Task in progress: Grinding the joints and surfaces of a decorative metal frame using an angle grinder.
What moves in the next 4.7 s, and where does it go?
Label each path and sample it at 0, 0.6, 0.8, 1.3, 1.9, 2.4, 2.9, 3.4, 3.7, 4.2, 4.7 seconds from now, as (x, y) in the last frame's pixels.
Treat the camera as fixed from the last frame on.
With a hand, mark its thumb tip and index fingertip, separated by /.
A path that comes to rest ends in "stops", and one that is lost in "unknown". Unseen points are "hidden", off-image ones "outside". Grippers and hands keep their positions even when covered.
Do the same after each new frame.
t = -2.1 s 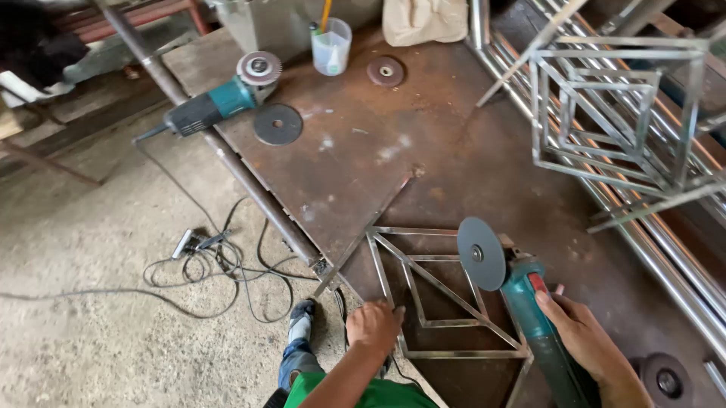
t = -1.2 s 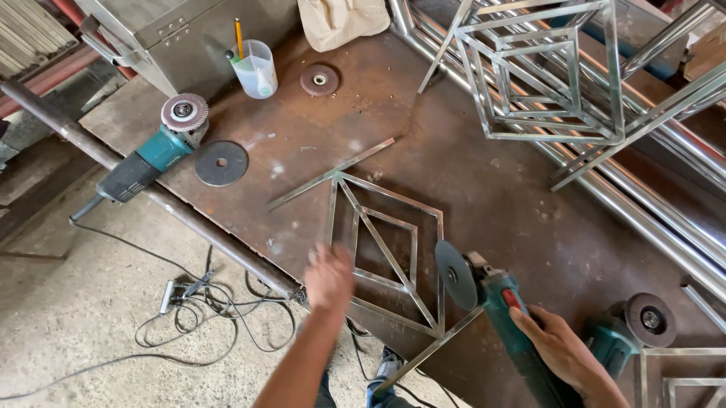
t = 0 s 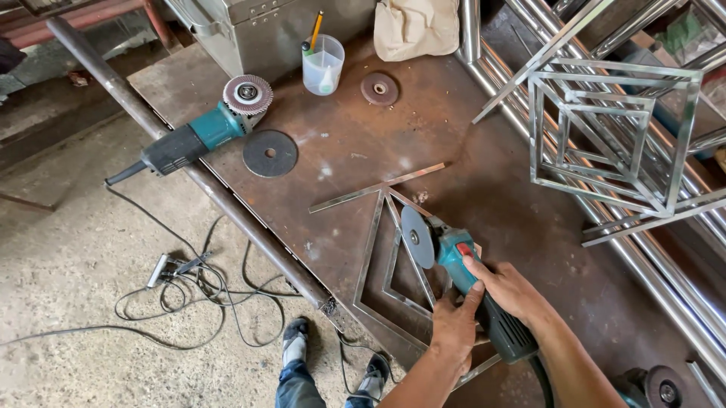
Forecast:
teal angle grinder with grey disc: (463, 266) (460, 262) (460, 263) (458, 261) (472, 269) (532, 301) (511, 302) (509, 299) (509, 294) (518, 306) (522, 311)
left hand: (479, 284)/(481, 288) (474, 280)/(473, 284) (476, 281)/(473, 285) (474, 282)/(472, 286) (489, 293)/(484, 295) (553, 326)/(540, 330) (529, 323)/(521, 331) (526, 323)/(518, 330) (525, 317)/(517, 324) (534, 332)/(519, 337) (538, 333)/(529, 340)
right hand: (470, 263)/(470, 283) (468, 258)/(467, 279) (467, 258)/(464, 282) (466, 260)/(464, 279) (481, 271)/(481, 294) (547, 299)/(531, 317) (523, 297)/(515, 324) (522, 296)/(510, 310) (521, 291)/(507, 310) (530, 306)/(516, 323) (536, 308)/(521, 330)

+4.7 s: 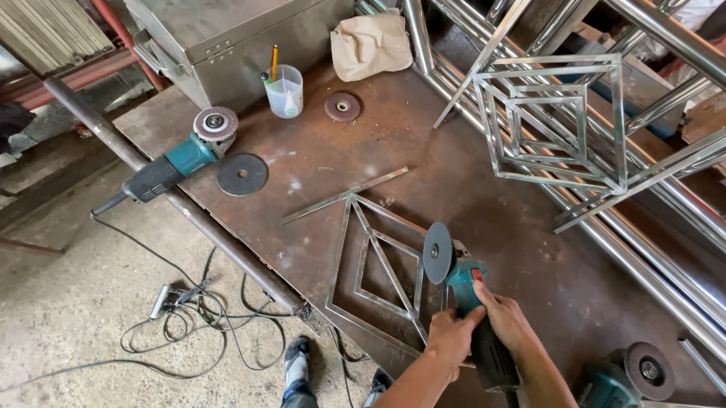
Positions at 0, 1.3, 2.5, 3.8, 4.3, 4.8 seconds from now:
teal angle grinder with grey disc: (468, 291) (460, 289) (465, 297) (475, 321) (478, 339) (480, 340)
left hand: (481, 310)/(478, 320) (473, 310)/(470, 320) (476, 318)/(470, 322) (497, 348)/(496, 349) (498, 359)/(505, 362) (502, 358)/(507, 363)
right hand: (479, 287)/(472, 311) (471, 285)/(463, 306) (474, 291)/(470, 315) (488, 316)/(478, 336) (484, 336)/(489, 356) (488, 341)/(487, 355)

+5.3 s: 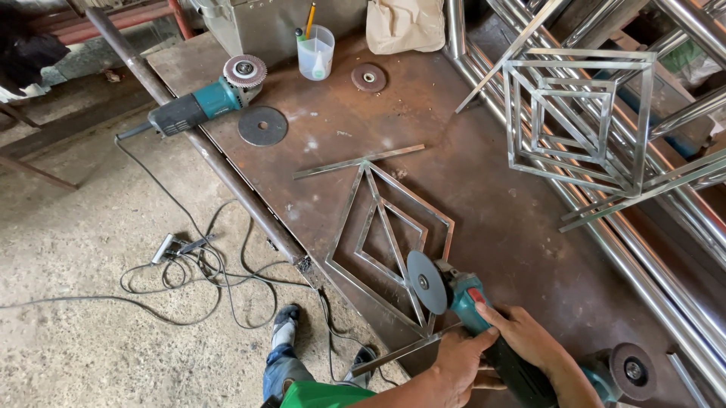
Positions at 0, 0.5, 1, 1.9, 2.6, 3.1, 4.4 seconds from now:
teal angle grinder with grey disc: (473, 311) (468, 307) (463, 303) (465, 314) (461, 314) (452, 317) (438, 314)
left hand: (494, 329)/(495, 337) (487, 326)/(489, 334) (480, 323)/(481, 329) (482, 337)/(481, 341) (476, 335)/(477, 341) (469, 340)/(471, 344) (449, 336)/(452, 345)
right hand: (480, 307)/(482, 329) (476, 304)/(481, 328) (471, 301)/(471, 318) (472, 311)/(469, 329) (469, 312)/(465, 331) (459, 316)/(457, 331) (444, 310)/(441, 328)

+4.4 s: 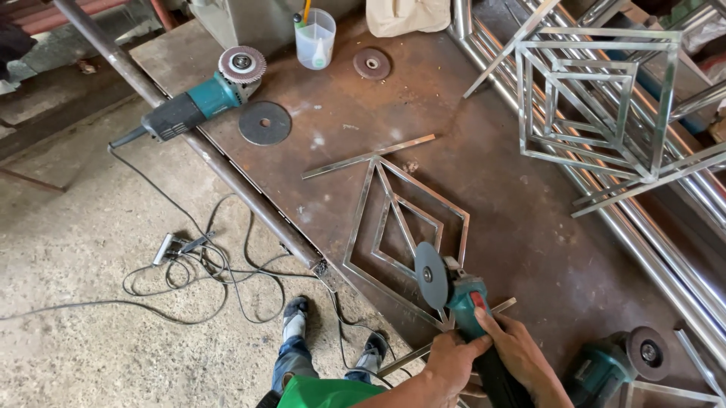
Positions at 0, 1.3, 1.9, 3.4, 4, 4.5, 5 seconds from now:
teal angle grinder with grey disc: (472, 315) (500, 325) (497, 315) (507, 318) (505, 317) (501, 317) (500, 315)
left hand: (486, 338)/(487, 345) (519, 350)/(517, 355) (518, 339)/(516, 340) (530, 343)/(525, 346) (528, 342)/(523, 343) (523, 341)/(520, 344) (520, 337)/(518, 341)
right hand: (481, 312)/(475, 328) (508, 326)/(507, 343) (508, 318)/(507, 331) (516, 318)/(517, 339) (515, 319)/(515, 336) (510, 319)/(509, 334) (508, 316)/(514, 337)

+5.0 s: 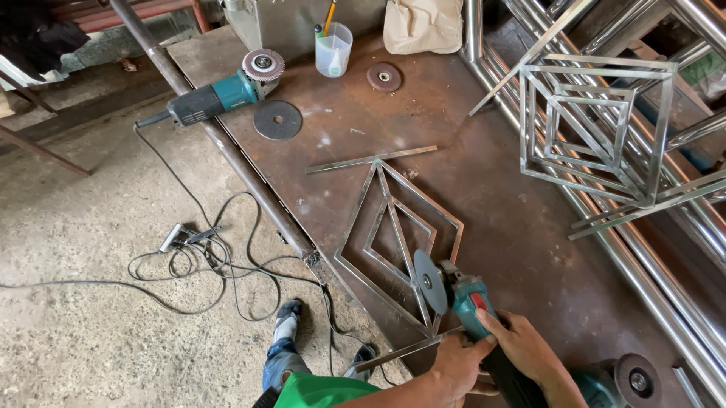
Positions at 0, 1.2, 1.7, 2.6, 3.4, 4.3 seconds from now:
teal angle grinder with grey disc: (475, 315) (474, 315) (476, 316) (404, 278) (401, 263) (402, 260)
left hand: (492, 338)/(491, 344) (492, 338)/(491, 346) (494, 340)/(492, 349) (411, 295)/(413, 305) (410, 280)/(412, 290) (410, 277)/(414, 289)
right hand: (481, 315)/(487, 338) (481, 315)/(485, 339) (482, 315)/(486, 340) (408, 273)/(409, 287) (403, 257)/(409, 278) (405, 257)/(412, 268)

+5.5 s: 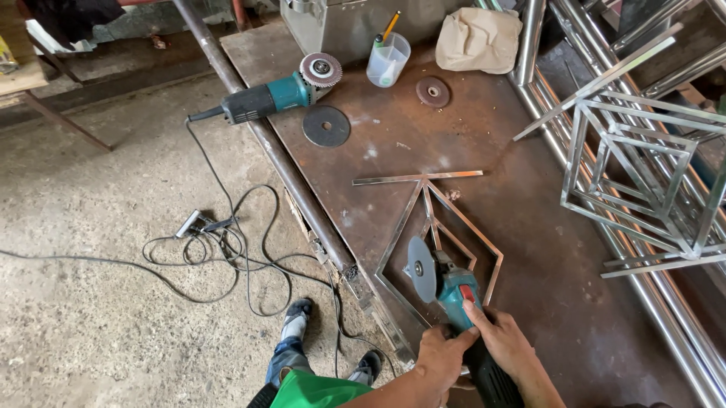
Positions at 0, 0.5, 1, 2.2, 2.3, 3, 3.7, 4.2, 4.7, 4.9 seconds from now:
teal angle grinder with grey disc: (462, 306) (460, 309) (463, 311) (435, 299) stops
left hand: (474, 331)/(473, 339) (473, 331)/(471, 342) (477, 335)/(471, 343) (449, 323)/(448, 330) stops
right hand: (468, 305)/(468, 316) (468, 309)/(466, 320) (471, 311)/(472, 326) (442, 296)/(445, 310) (444, 294)/(446, 305) (440, 293)/(444, 315) (442, 299)/(443, 317) (440, 299)/(440, 317) (440, 298)/(442, 319) (438, 297)/(439, 314)

